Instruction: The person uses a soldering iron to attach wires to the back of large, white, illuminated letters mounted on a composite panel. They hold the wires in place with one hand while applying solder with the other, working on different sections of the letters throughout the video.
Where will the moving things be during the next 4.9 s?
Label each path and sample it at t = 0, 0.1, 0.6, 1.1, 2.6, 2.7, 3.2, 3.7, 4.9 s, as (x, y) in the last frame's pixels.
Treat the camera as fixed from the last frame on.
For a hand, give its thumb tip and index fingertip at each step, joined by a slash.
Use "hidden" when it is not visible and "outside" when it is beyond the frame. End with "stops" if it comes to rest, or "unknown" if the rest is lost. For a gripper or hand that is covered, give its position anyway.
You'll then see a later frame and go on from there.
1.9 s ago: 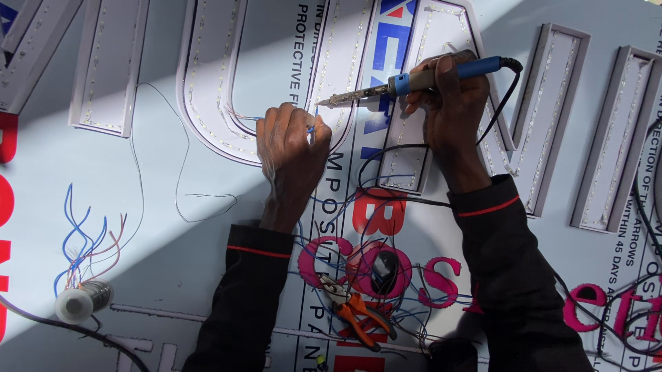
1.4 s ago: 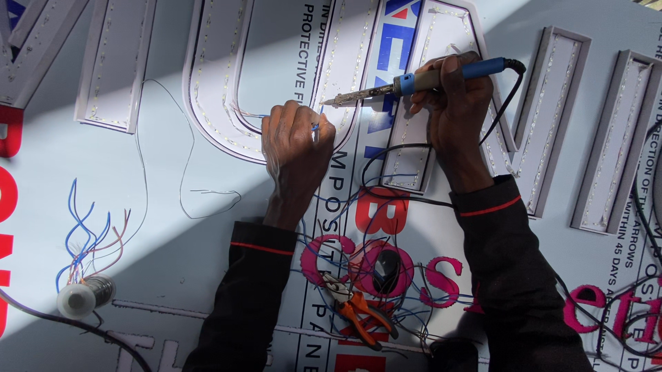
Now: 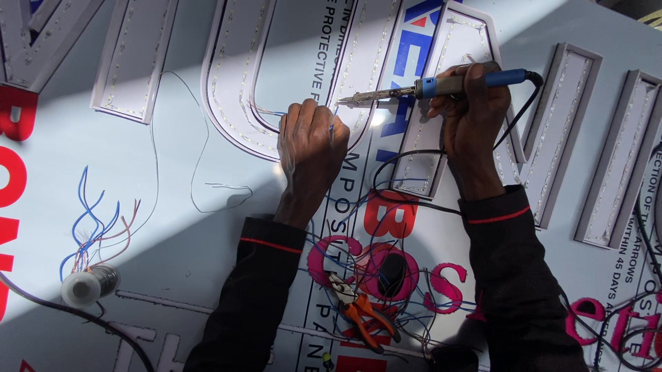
blue-handled soldering iron: (434, 88) (434, 87) (433, 88) (434, 87) (449, 72) (446, 80) (356, 125) (369, 162) (285, 218)
short blue wire: (331, 128) (331, 128) (332, 129) (333, 126) (298, 136) stops
short red wire: hidden hidden hidden hidden hidden hidden (131, 200) (171, 195) (186, 197)
thin silver solder wire: (199, 106) (199, 106) (199, 106) (199, 106) (199, 106) (199, 106) (199, 106) (188, 89) (191, 93)
left hand: (324, 119)/(327, 132) (324, 120)/(327, 133) (326, 118)/(327, 130) (328, 118)/(327, 125) (190, 202)/(199, 191) (166, 221)/(176, 210) (127, 200)/(129, 204) (162, 205)/(186, 199) (177, 202)/(197, 199)
right hand: (476, 73)/(459, 74) (476, 72)/(456, 74) (476, 75)/(459, 74) (479, 74)/(460, 73) (499, 55)/(475, 58) (494, 61)/(472, 64) (414, 122)/(398, 116) (418, 162)/(408, 156) (314, 228)/(321, 213)

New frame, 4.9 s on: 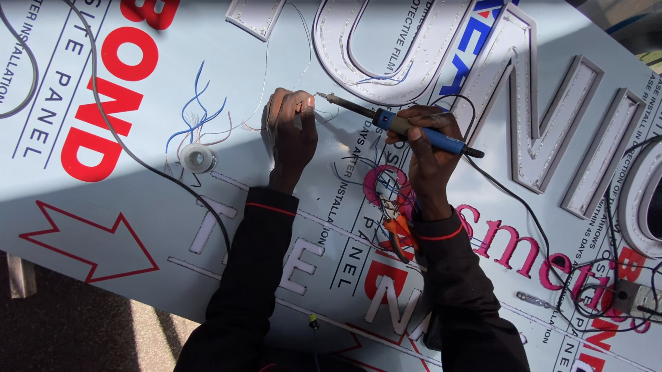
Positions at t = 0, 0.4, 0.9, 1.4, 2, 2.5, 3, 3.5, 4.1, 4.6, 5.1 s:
blue-handled soldering iron: (391, 122) (392, 123) (391, 121) (390, 120) (388, 120) (391, 120) (391, 121) (401, 118) (486, 132) (511, 124) (520, 57)
short red wire: (309, 99) (312, 100) (312, 98) (312, 97) (312, 97) (314, 98) (314, 99) (313, 98) (278, 79) (373, 119) (411, 75)
left hand: (307, 99)/(311, 105) (308, 99)/(312, 107) (307, 99)/(313, 105) (307, 98)/(312, 104) (307, 97)/(314, 103) (310, 98)/(315, 104) (312, 99)/(314, 105) (310, 96)/(312, 106) (275, 82)/(282, 80) (376, 119)/(374, 121) (410, 69)/(405, 72)
right hand: (416, 128)/(416, 124) (417, 129)/(417, 125) (416, 128)/(416, 124) (415, 126)/(415, 123) (411, 125)/(412, 123) (413, 128)/(414, 124) (416, 128)/(418, 124) (431, 123)/(430, 120) (528, 124)/(524, 133) (549, 126)/(540, 128) (558, 54)/(543, 59)

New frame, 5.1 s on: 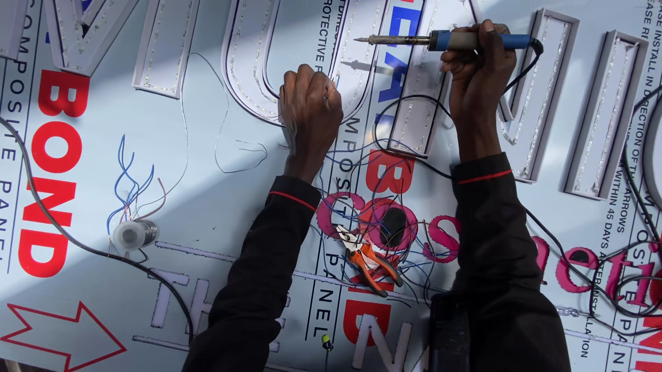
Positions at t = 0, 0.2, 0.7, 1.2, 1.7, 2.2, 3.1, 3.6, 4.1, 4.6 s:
blue-handled soldering iron: (447, 40) (429, 28) (425, 35) (423, 37) (421, 41) (416, 51) stops
left hand: (327, 88)/(324, 91) (323, 84)/(325, 88) (324, 102)/(322, 98) (326, 100)/(325, 106) (327, 90)/(325, 95) (326, 90)/(325, 96) (324, 93)/(326, 95) stops
right hand: (488, 27)/(476, 35) (466, 14)/(453, 22) (461, 22)/(448, 28) (458, 23)/(448, 27) (455, 25)/(446, 30) (446, 30)/(443, 35) (440, 33)/(441, 36) (445, 30)/(442, 34) (440, 33)/(440, 37) (445, 30)/(441, 35)

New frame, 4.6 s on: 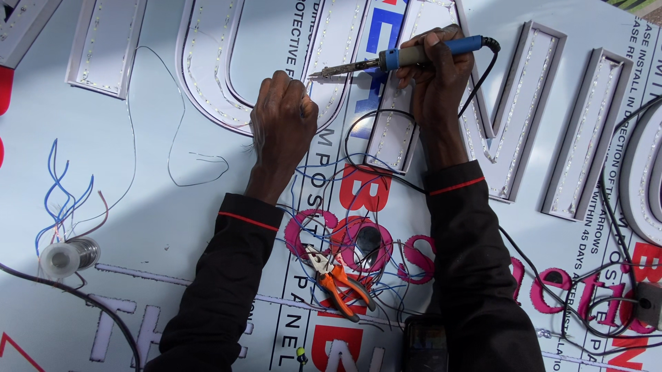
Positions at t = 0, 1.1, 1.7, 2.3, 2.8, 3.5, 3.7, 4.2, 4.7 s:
blue-handled soldering iron: (397, 59) (403, 56) (404, 53) (400, 48) (394, 76) (277, 223) (268, 219) (286, 211) (310, 218)
short red wire: (306, 93) (307, 92) (308, 89) (276, 118) stops
short red wire: hidden hidden hidden hidden hidden hidden hidden (59, 181) (133, 183)
thin silver solder wire: (175, 80) (175, 80) (175, 80) (175, 80) (175, 80) (175, 80) (175, 80) (149, 104) (155, 96)
left hand: (295, 101)/(299, 105) (297, 101)/(299, 103) (297, 101)/(299, 103) (239, 170)/(239, 158) (185, 186)/(136, 150) (129, 193)/(115, 193) (124, 198)/(124, 198) (49, 178)/(69, 177) (130, 183)/(136, 175)
right hand: (432, 38)/(427, 43) (437, 34)/(433, 45) (440, 31)/(434, 44) (437, 23)/(427, 32) (448, 66)/(430, 70) (310, 243)/(301, 231) (305, 244)/(295, 230) (322, 234)/(312, 221) (344, 242)/(333, 228)

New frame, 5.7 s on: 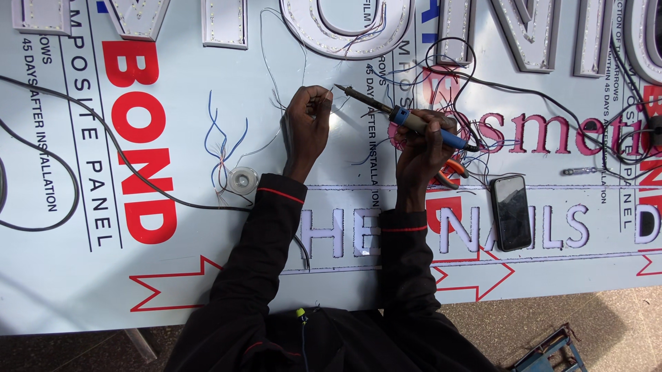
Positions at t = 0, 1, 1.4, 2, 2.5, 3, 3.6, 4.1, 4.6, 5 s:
blue-handled soldering iron: (401, 116) (402, 116) (403, 115) (417, 111) (391, 66) outside outside outside outside outside
short red wire: (327, 94) (328, 94) (330, 93) (308, 90) (223, 79) (121, 9) outside (175, 0) (188, 7) outside
left hand: (327, 94)/(329, 98) (327, 92)/(331, 98) (328, 93)/(332, 98) (307, 94)/(310, 94) (220, 83)/(218, 77) (123, 14)/(119, 10) (169, 2)/outside (179, 12)/(146, 4) (192, 18)/(160, 5) (173, 6)/(147, 0)
right hand: (439, 121)/(434, 120) (438, 123)/(433, 120) (438, 122)/(433, 119) (454, 123)/(443, 116) (439, 73)/(427, 66) outside (190, 24)/(180, 15) (195, 19)/(199, 23) (198, 19)/(198, 22) (193, 19)/(205, 25)

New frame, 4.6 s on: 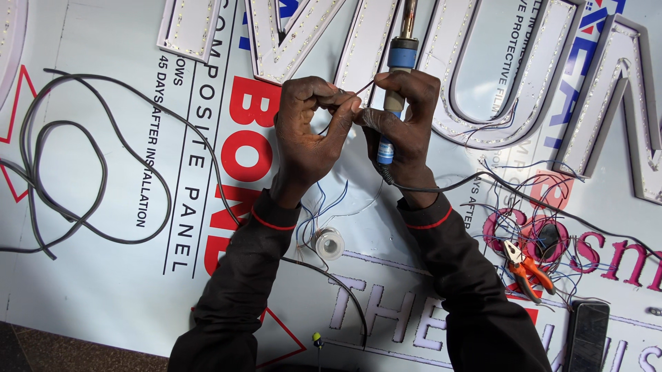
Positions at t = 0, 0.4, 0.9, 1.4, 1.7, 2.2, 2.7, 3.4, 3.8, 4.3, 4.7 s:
blue-handled soldering iron: (401, 62) (396, 65) (434, 34) outside outside (371, 9) (371, 11) (371, 11) (374, 11) (376, 11) (382, 10)
short red wire: (356, 94) (348, 86) (284, 54) (282, 42) (282, 43) (281, 44) (284, 44) stops
left hand: (354, 105)/(332, 90) (347, 96)/(322, 84) (281, 57)/(285, 62) (277, 46)/(282, 49) (274, 52)/(280, 51) (279, 44)/(280, 48) (278, 48)/(283, 47) (279, 46)/(283, 46) stops
right hand: (356, 103)/(360, 111) (354, 105)/(367, 115) (428, 57)/(427, 50) outside outside outside outside outside outside outside outside

